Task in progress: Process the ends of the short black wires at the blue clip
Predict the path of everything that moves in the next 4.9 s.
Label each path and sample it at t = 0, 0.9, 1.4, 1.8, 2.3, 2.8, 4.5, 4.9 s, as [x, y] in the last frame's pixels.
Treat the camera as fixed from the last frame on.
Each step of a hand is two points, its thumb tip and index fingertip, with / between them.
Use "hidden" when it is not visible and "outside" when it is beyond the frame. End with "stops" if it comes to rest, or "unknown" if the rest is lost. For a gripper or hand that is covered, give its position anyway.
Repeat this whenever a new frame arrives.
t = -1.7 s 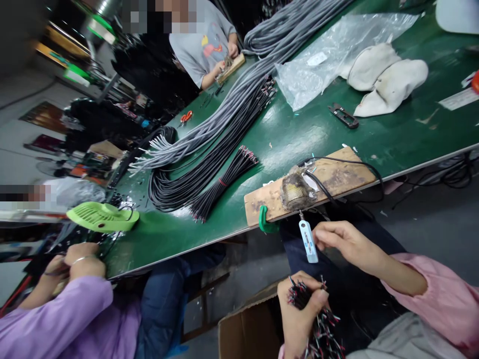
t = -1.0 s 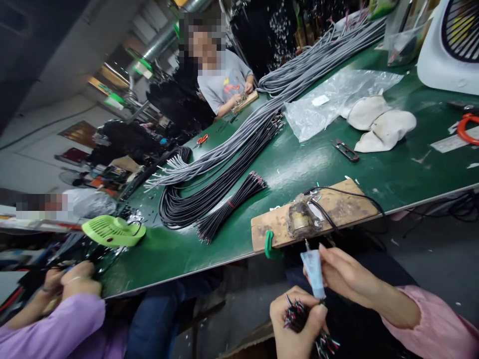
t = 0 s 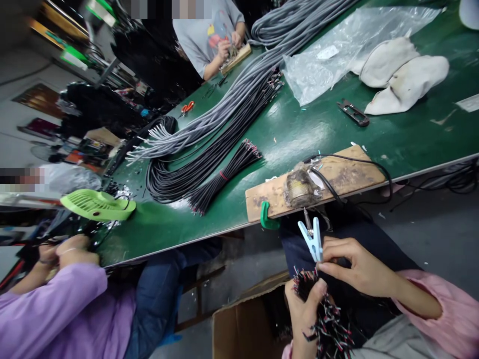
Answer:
bundle of short black wires: [323, 311] [325, 317] [314, 314] [305, 289] [306, 296] [313, 307] [325, 309] [323, 314]
left hand: [320, 279]/[314, 285] [327, 287]/[317, 292] [323, 287]/[318, 290] [324, 269]/[321, 274] [323, 276]/[321, 279] [326, 284]/[322, 285] unknown
right hand: [318, 266]/[319, 276] [318, 275]/[320, 279] [320, 239]/[314, 255] [312, 224]/[301, 242] [321, 231]/[311, 245] [325, 271]/[327, 280] [317, 265]/[325, 275] [323, 270]/[319, 276]

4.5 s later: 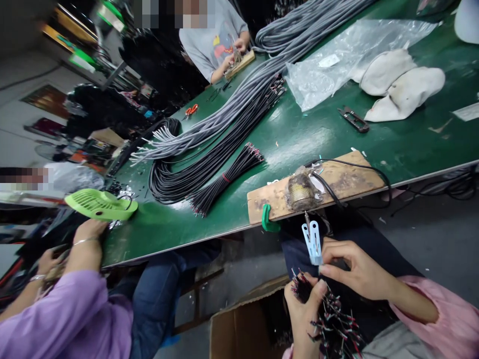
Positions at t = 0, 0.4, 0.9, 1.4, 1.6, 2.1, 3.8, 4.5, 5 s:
bundle of short black wires: [326, 313] [323, 318] [325, 313] [325, 314] [325, 314] [309, 312] [327, 313] [327, 315] [321, 317]
right hand: [318, 268]/[326, 279] [324, 273]/[320, 279] [325, 270]/[325, 278] [322, 282]/[318, 276] [321, 268]/[325, 277] [316, 234]/[309, 250] [323, 271]/[323, 280] [321, 269]/[321, 280] [326, 273]/[317, 272]

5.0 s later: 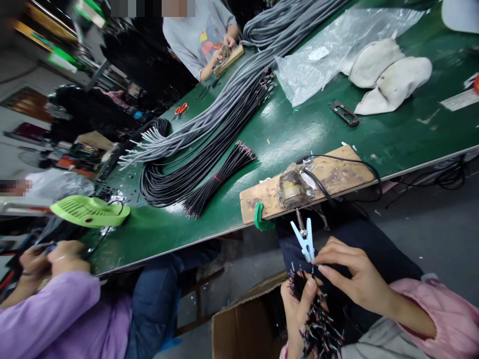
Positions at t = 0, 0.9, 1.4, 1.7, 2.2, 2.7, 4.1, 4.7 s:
bundle of short black wires: [316, 311] [317, 312] [307, 312] [308, 314] [305, 310] [301, 291] [314, 313] [318, 310]
right hand: [319, 268]/[311, 267] [313, 273]/[309, 269] [316, 264]/[316, 274] [318, 264]/[316, 272] [314, 252]/[311, 260] [307, 223]/[300, 240] [315, 261]/[315, 268] [320, 266]/[317, 272]

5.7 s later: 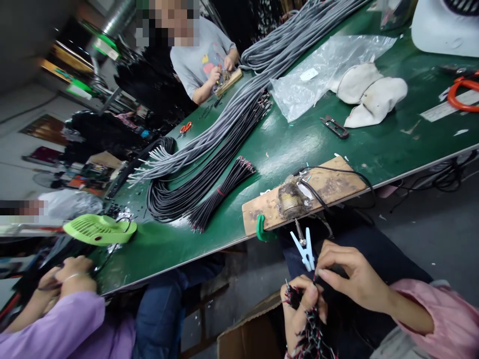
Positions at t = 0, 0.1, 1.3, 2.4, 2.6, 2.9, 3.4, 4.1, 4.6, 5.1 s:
bundle of short black wires: [310, 323] [311, 324] [304, 302] [329, 322] [327, 321] [322, 326] [323, 328] [322, 330] [324, 333] [324, 327]
left hand: [311, 285]/[318, 297] [312, 286]/[318, 295] [317, 275]/[311, 283] [328, 280]/[321, 289] [318, 282]/[320, 294] [315, 284]/[318, 297] [317, 283]/[321, 293] [317, 291]/[319, 302] [319, 289]/[322, 301] [315, 280]/[317, 287]
right hand: [319, 272]/[320, 282] [319, 274]/[315, 281] [305, 233]/[297, 251] [310, 275]/[314, 285] [317, 273]/[321, 280] [321, 275]/[315, 278] [321, 272]/[324, 285] [323, 281]/[311, 283] [323, 274]/[316, 270] [324, 279]/[321, 279]

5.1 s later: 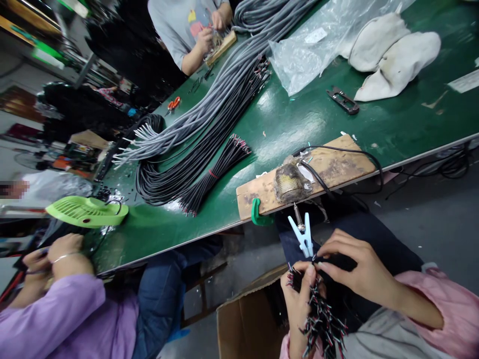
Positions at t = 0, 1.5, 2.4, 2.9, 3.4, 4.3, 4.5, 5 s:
bundle of short black wires: [319, 309] [310, 307] [297, 290] [315, 302] [325, 342] outside outside outside
left hand: [311, 265]/[313, 271] [317, 271]/[320, 273] [311, 263]/[309, 266] [320, 273]/[313, 271] [324, 296]/[316, 293] [317, 321]/[315, 318] [318, 327]/[318, 320] [316, 334]/[319, 330]
right hand: [321, 264]/[318, 264] [326, 272]/[325, 276] [313, 212]/[301, 238] [319, 274]/[322, 284] [320, 288]/[324, 296] [320, 326]/[317, 328] [321, 325]/[315, 329] [317, 337]/[313, 335]

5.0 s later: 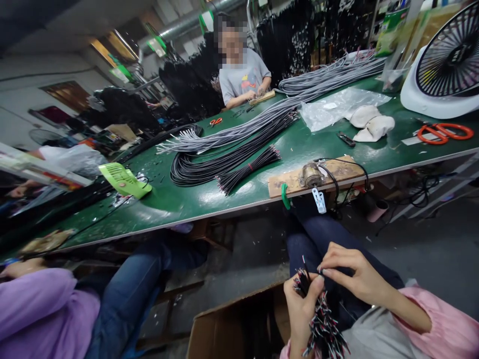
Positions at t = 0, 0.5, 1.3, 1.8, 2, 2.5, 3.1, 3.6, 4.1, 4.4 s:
bundle of short black wires: [320, 313] [326, 309] [305, 270] [315, 260] [314, 259] [313, 259] [308, 240] [305, 229] [307, 237] [323, 249]
left hand: [321, 275]/[321, 284] [328, 274]/[324, 281] [310, 243]/[309, 252] [318, 238]/[320, 250] [317, 236]/[318, 249] [316, 233]/[318, 246] [326, 229]/[323, 235] [323, 217]/[320, 223] [327, 226]/[325, 236] [338, 250]/[327, 253]
right hand: [323, 271]/[318, 275] [324, 268]/[325, 273] [325, 243]/[317, 234] [325, 235]/[318, 226] [325, 235]/[320, 223] [323, 235]/[318, 226] [324, 204]/[321, 217] [318, 185]/[317, 204] [330, 206]/[326, 217] [327, 228]/[328, 236]

